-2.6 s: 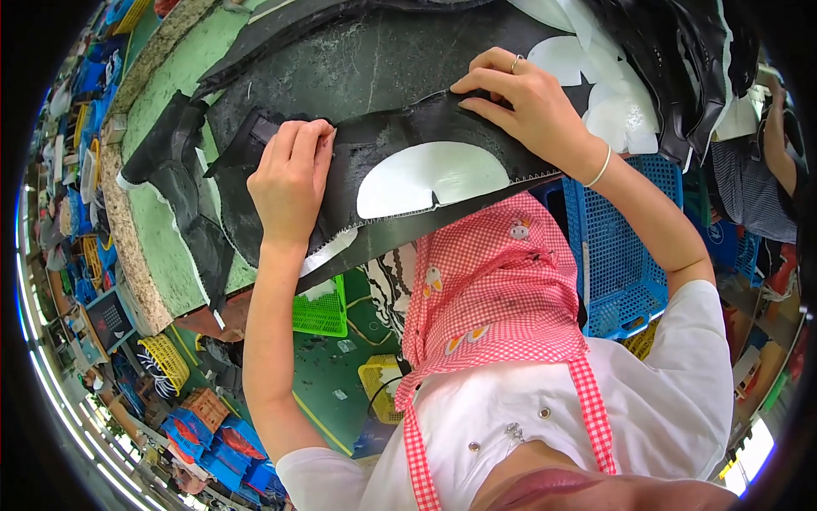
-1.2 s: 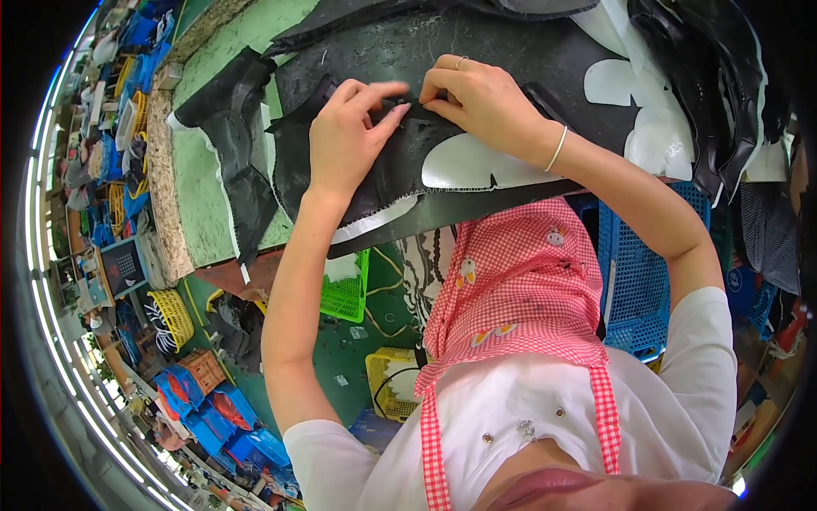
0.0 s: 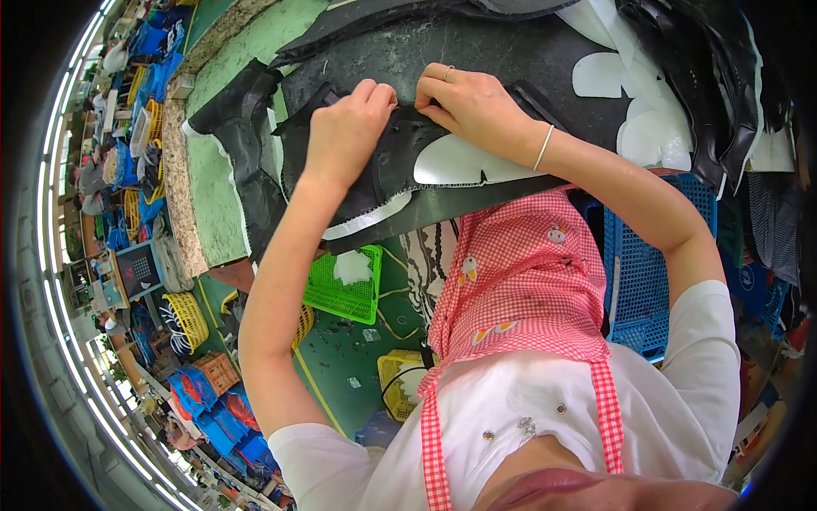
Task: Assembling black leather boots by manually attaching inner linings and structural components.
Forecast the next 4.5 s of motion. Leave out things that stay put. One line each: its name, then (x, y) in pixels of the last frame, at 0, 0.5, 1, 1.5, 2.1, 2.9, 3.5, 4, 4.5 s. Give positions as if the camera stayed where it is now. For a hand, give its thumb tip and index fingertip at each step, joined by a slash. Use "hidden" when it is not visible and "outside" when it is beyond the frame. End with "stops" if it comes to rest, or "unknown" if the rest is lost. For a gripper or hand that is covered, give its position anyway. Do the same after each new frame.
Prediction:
black leather boot upper: (402, 156) (418, 142) (418, 142) (467, 73) (450, 94) (502, 37) (493, 80) (527, 211) (504, 166)
large white half-round toe stiffener: hidden hidden (642, 1) (396, 151) (390, 177) (415, 196) (448, 222) (554, 293) (532, 228)
dark fur boot lining with grey backing: (396, 15) (396, 15) (396, 15) (396, 15) (396, 15) (396, 15) (396, 15) outside (454, 26)
left hand: (393, 106)/(386, 102) (428, 222)/(430, 216) (404, 237)/(421, 210) (301, 157)/(351, 170) (351, 171)/(336, 172) (445, 36)/(461, 19) outside/(492, 4) (423, 9)/outside (442, 31)/(427, 30)

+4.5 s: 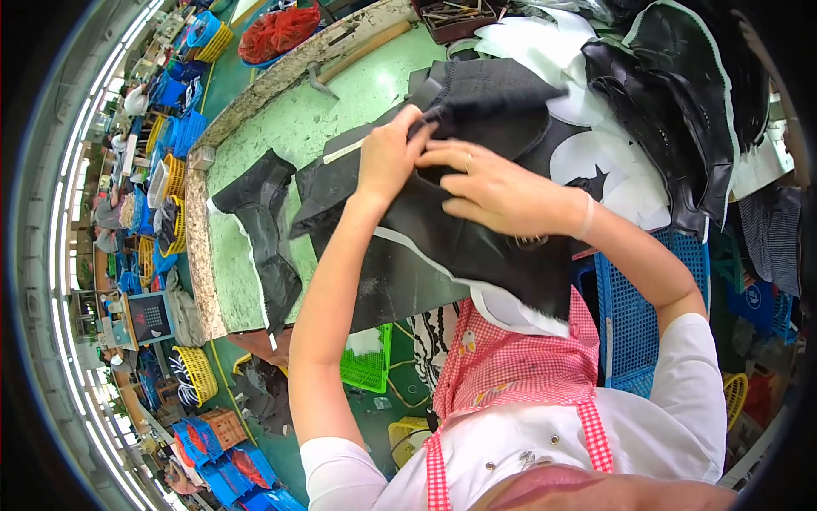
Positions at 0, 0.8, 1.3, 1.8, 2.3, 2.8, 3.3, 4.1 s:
black leather boot upper: (492, 253) (477, 362) (462, 374) (448, 333) (444, 324) (439, 355) (428, 358) (473, 352)
large white half-round toe stiffener: (513, 310) (441, 309) hidden hidden hidden hidden hidden hidden
dark fur boot lining with grey backing: (440, 125) (435, 219) (402, 256) (356, 290) (358, 283) (391, 301) (412, 274) (461, 267)
left hand: (430, 130)/(418, 129) (379, 260)/(366, 246) (320, 272)/(326, 258) (344, 327)/(353, 297) (333, 324)/(351, 296) (331, 336)/(337, 328) (325, 368)/(339, 340) (399, 349)/(395, 333)
right hand: (454, 211)/(455, 194) (481, 347)/(471, 324) (426, 362)/(424, 344) (384, 305)/(390, 294) (388, 289)/(398, 278) (452, 307)/(475, 289) (441, 327)/(475, 299) (483, 330)/(504, 299)

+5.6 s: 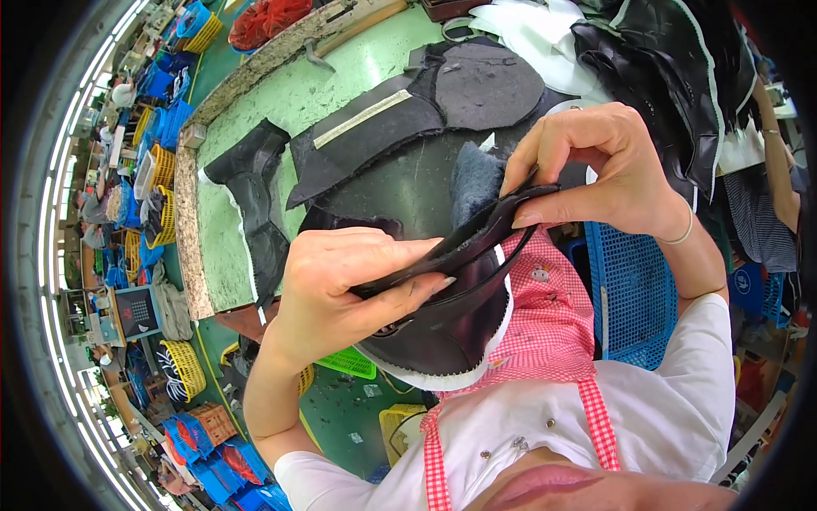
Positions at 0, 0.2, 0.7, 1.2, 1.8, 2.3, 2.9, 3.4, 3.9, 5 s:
black leather boot upper: (440, 307) (457, 279) (463, 280) (430, 190) (414, 214) (443, 197) (499, 211) (493, 233) (500, 214) (488, 228)
dark fur boot lining with grey backing: (475, 192) (473, 162) (483, 189) (460, 117) (408, 169) (423, 161) (475, 150) (467, 168) (474, 151) (466, 173)
left hand: (433, 285)/(438, 246) (443, 253)/(433, 225) (448, 246)/(460, 221) (319, 193)/(314, 174) (350, 229)/(323, 215) (340, 183)/(304, 173) (467, 195)/(493, 182) (469, 204)/(476, 209) (475, 245)/(508, 249) (442, 241)/(477, 174)
right hand: (524, 221)/(557, 198) (508, 207)/(550, 191) (496, 231)/(516, 206) (570, 90)/(573, 44) (467, 218)/(447, 188) (417, 103)/(409, 67) (569, 117)/(578, 90) (556, 141)/(551, 122) (557, 142)/(556, 106) (507, 194)/(511, 133)

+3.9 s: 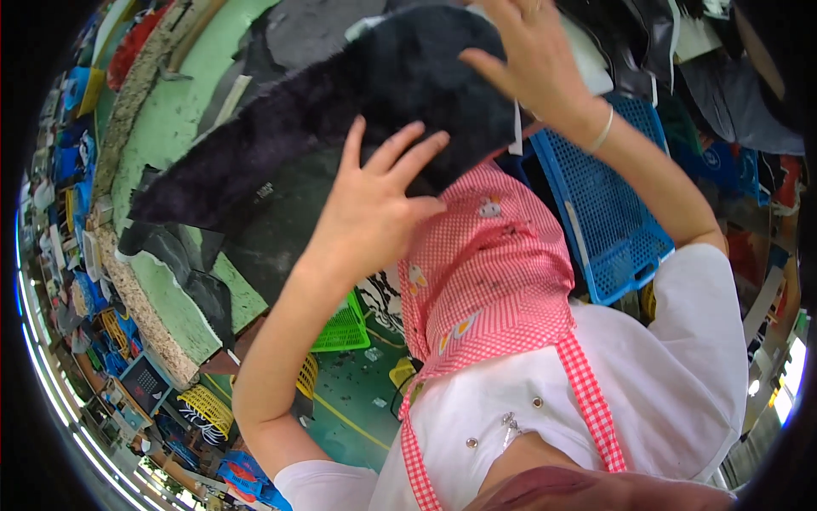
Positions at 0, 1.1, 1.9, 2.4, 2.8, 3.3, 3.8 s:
black leather boot upper: (415, 172) (405, 193) (162, 204) (364, 308) (331, 328) (355, 307) (301, 275)
dark fur boot lining with grey backing: (357, 109) (358, 136) (248, 308) hidden hidden hidden hidden
left hand: (399, 215)/(439, 206) (360, 224)/(372, 133) (156, 342)/(152, 317) (341, 329)/(269, 207) (309, 313)/(301, 280) (316, 301)/(298, 269) (232, 256)/(242, 274)
right hand: (463, 60)/(448, 17) (417, 141)/(400, 68) (289, 192)/(245, 146) (384, 230)/(352, 181) (338, 269)/(313, 212) (353, 254)/(346, 191) (367, 171)/(392, 166)

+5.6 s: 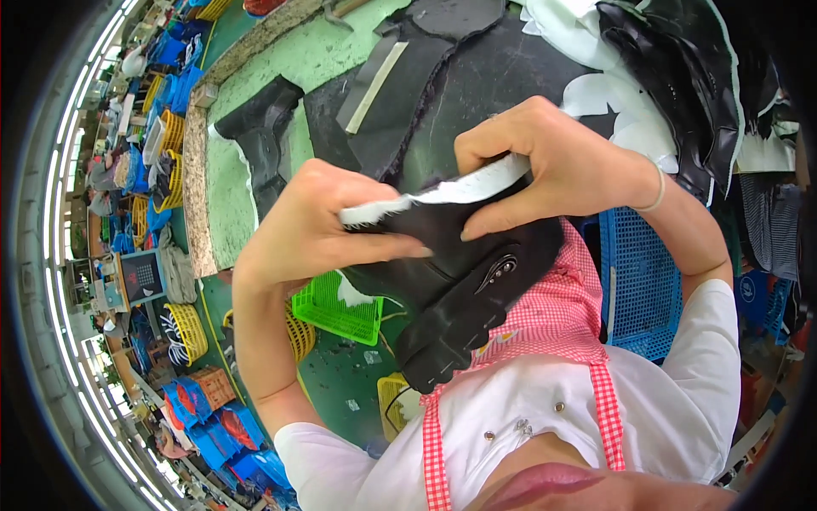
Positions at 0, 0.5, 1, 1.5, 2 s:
black leather boot upper: (460, 268) (464, 256) (522, 278) (459, 151) (473, 154)
dark fur boot lining with grey backing: (434, 184) (448, 228) (463, 278) (478, 331) (490, 357)
left hand: (416, 251)/(396, 221) (407, 267)/(390, 224) (454, 299)/(473, 230) (409, 217)/(408, 134) (466, 166)/(439, 104)
right hand: (477, 232)/(474, 180) (523, 211)/(527, 174) (535, 223)/(508, 205) (501, 114)/(470, 66) (534, 143)/(466, 92)

